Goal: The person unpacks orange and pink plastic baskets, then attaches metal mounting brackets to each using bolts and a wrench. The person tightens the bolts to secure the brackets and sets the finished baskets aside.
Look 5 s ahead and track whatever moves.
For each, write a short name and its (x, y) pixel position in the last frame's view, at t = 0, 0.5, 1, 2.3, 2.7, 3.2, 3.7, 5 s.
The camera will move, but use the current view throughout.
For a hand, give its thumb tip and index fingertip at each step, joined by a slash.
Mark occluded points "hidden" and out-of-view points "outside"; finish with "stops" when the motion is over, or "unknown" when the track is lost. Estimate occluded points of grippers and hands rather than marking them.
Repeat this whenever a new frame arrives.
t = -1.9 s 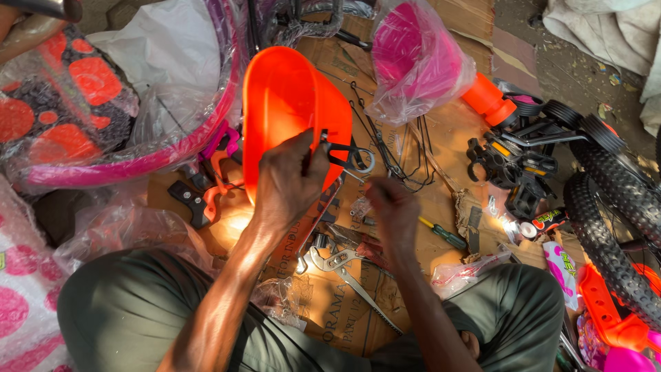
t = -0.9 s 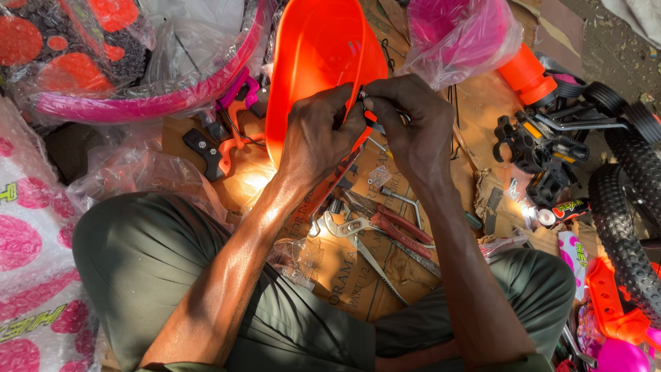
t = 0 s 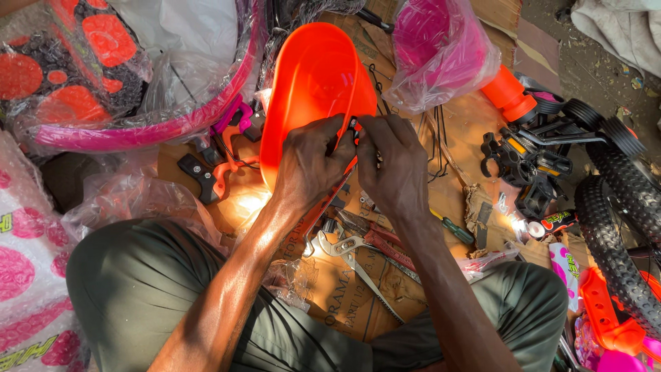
orange plastic basket: (315, 98) (320, 105) (326, 102) (329, 103) (330, 102) (330, 102) (335, 109) (354, 110)
black metal mounting bracket: (356, 134) (364, 134) (371, 134) (368, 122) (369, 124) (368, 122) (375, 126) (373, 137)
Y-shaped metal socket wrench: (376, 209) (376, 209) (376, 209) (376, 209) hidden hidden hidden (402, 222)
left hand: (350, 138)/(354, 124) (353, 142)/(346, 143) (348, 156)/(343, 136) (350, 154)/(352, 147) (355, 152)/(351, 149) (354, 153)/(347, 153) (362, 165)/(364, 155) (333, 159)/(346, 123)
right hand: (369, 139)/(361, 117) (368, 141)/(362, 127) (398, 137)/(399, 150) (364, 146)/(365, 135) (362, 145)/(365, 136) (366, 156)/(366, 134) (369, 148)/(373, 142) (401, 235)/(403, 218)

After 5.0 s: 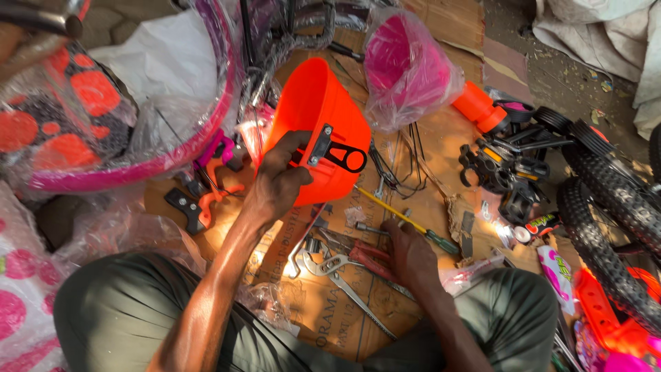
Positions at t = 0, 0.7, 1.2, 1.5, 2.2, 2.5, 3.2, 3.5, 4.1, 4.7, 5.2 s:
orange plastic basket: (318, 131) (289, 131) (288, 136) (286, 131) (281, 136) (283, 132) (283, 135) (284, 135) (285, 136) (299, 130) (298, 126)
black metal mounting bracket: (339, 154) (338, 180) (340, 182) (338, 180) (334, 177) (334, 177) (334, 180) (333, 173) (332, 178) (343, 158) (347, 154)
Y-shaped metal socket wrench: (377, 230) (410, 198) (373, 192) (368, 183) (366, 177) (366, 181) (359, 182) (362, 173) (357, 182) (376, 161) (366, 184)
left hand: (303, 177)/(312, 144) (320, 186)/(329, 152) (324, 183)/(325, 149) (320, 167)/(319, 150) (316, 161)/(320, 139) (315, 160)/(321, 138) (318, 160)/(320, 145) (311, 160)/(297, 126) (311, 164)/(314, 155) (326, 174)/(318, 151) (324, 167)/(321, 160)
right hand: (385, 245)/(386, 228) (404, 202)/(408, 188) (363, 187)/(364, 175) (366, 184)/(365, 176) (369, 183)/(373, 161) (364, 181)/(370, 181) (361, 204)/(367, 168) (370, 187)/(353, 154) (357, 186)/(348, 171) (367, 157)/(365, 158) (358, 188)/(359, 177)

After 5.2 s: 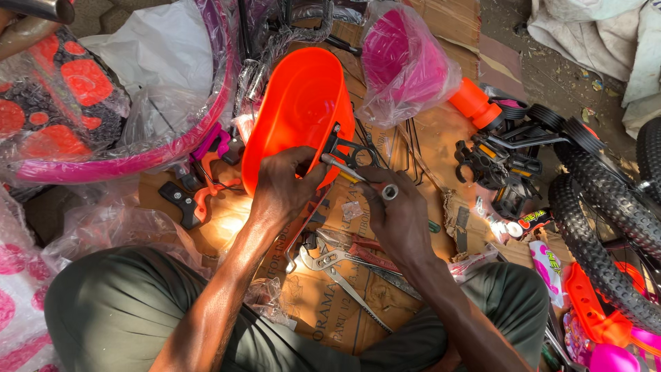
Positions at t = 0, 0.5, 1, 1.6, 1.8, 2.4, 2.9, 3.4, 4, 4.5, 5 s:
orange plastic basket: (299, 120) (300, 122) (299, 122) (311, 118) (318, 119) (317, 114) (308, 116) (307, 118) (310, 115) (307, 119) (308, 130)
black metal mounting bracket: (348, 151) (348, 153) (344, 157) (350, 148) (358, 154) (351, 151) (348, 149) (347, 162) (348, 153) (346, 166) (340, 182)
Y-shaped metal socket wrench: (369, 182) (372, 180) (361, 178) (353, 187) (373, 183) (358, 181) (354, 183) (354, 193) (372, 194) (378, 174) (366, 199)
left hand: (325, 164)/(320, 156) (323, 165)/(326, 159) (319, 168)/(322, 157) (323, 163)/(319, 155) (336, 170)/(332, 156) (325, 166)/(325, 158) (318, 167)/(323, 156) (316, 171)/(321, 162) (316, 169)/(318, 131) (317, 176)/(326, 142) (328, 177)/(339, 165)
right hand: (360, 186)/(362, 174) (374, 165)/(397, 166) (357, 177)/(375, 186) (351, 187)/(354, 195) (367, 175)/(384, 174) (363, 184)/(364, 159) (361, 196)/(355, 173) (342, 177)/(333, 195) (358, 172)/(346, 191) (366, 171)/(363, 141) (352, 184)/(363, 185)

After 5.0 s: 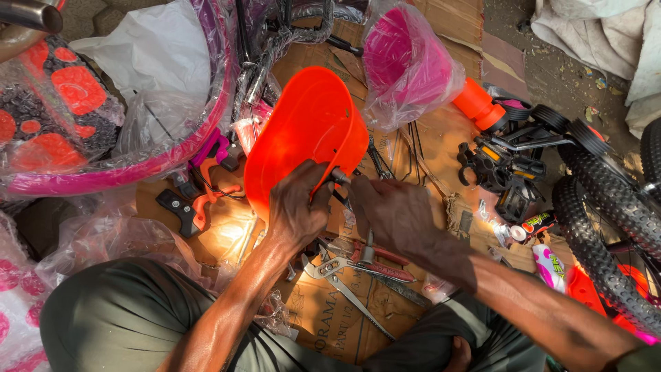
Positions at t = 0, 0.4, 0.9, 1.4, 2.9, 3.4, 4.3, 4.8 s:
orange plastic basket: (306, 141) (303, 144) (307, 144) (319, 122) (516, 55) (501, 51) stops
black metal mounting bracket: (340, 192) (338, 198) (336, 198) (354, 175) (522, 69) (508, 69) stops
Y-shaped metal socket wrench: (367, 207) (370, 196) (376, 202) (358, 245) hidden (321, 197) stops
pink plastic basket: (408, 60) (408, 60) (408, 60) (408, 60) (408, 60) (419, 59) (320, 201) (336, 198)
clear plastic bag: (410, 68) (410, 68) (410, 68) (410, 68) (410, 68) (418, 66) (343, 191) (371, 84)
left hand: (327, 187)/(338, 174) (325, 190)/(330, 176) (323, 190)/(329, 175) (332, 165)/(331, 142) (302, 183)/(297, 160) (301, 177)/(294, 156) (288, 191)/(290, 174) (274, 169)/(281, 165)
right hand: (352, 193)/(363, 193) (344, 180)/(345, 208) (350, 179)/(347, 199) (374, 254)/(365, 207) (516, 63)/(522, 76) (458, 56)/(468, 56) (421, 159)/(376, 165) outside

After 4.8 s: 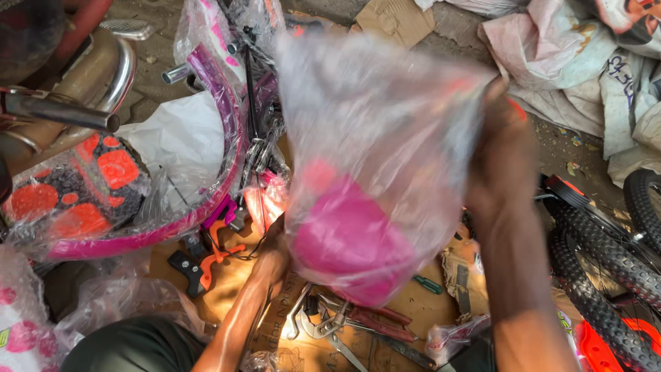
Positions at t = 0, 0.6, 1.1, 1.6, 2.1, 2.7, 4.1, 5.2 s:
pink plastic basket: (351, 243) (404, 270) (404, 270) (404, 270) (404, 270) (413, 184) (301, 195) (300, 197)
clear plastic bag: (377, 155) (261, 189) (288, 196) (186, 288) (196, 280) stops
small silver bolt: hidden hidden hidden hidden hidden hidden (364, 205) (344, 241)
left hand: (295, 219)/(300, 215) (245, 206)/(265, 177) (206, 185)/(206, 168) (330, 231)/(338, 209) (279, 202)/(279, 203) (258, 191)/(267, 199) (332, 234)/(333, 210) (337, 234)/(338, 238)
right hand: (503, 94)/(474, 93) (304, 234)/(339, 164) (315, 234)/(313, 227) (241, 325)/(242, 319) (276, 319)/(276, 312) (447, 233)/(436, 222) (370, 207)/(368, 203) (343, 248)/(336, 230)

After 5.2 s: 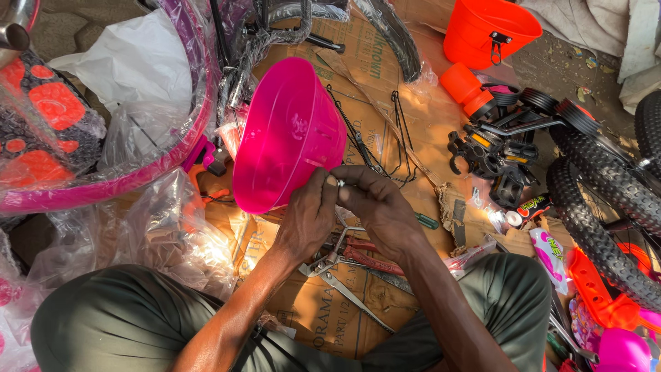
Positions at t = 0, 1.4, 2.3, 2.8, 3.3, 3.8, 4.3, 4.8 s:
pink plastic basket: (288, 134) (288, 134) (288, 134) (288, 134) (293, 137) (357, 157) (339, 169) (342, 176)
small silver bolt: (341, 184) (353, 186) (347, 191) (347, 203) (378, 193) (402, 195) (339, 195) (312, 194)
left hand: (332, 176)/(333, 182) (346, 181)/(351, 168) (339, 185)/(337, 199) (348, 191)/(337, 210) (258, 165)/(339, 190) (313, 172)/(317, 166) (290, 166)/(308, 177) (296, 172)/(308, 172)
right hand: (340, 192)/(332, 173) (359, 185)/(354, 180) (358, 191)/(340, 189) (349, 206)/(342, 199) (382, 196)/(385, 193) (409, 196)/(412, 187) (340, 203)/(341, 188) (317, 198)/(316, 193)

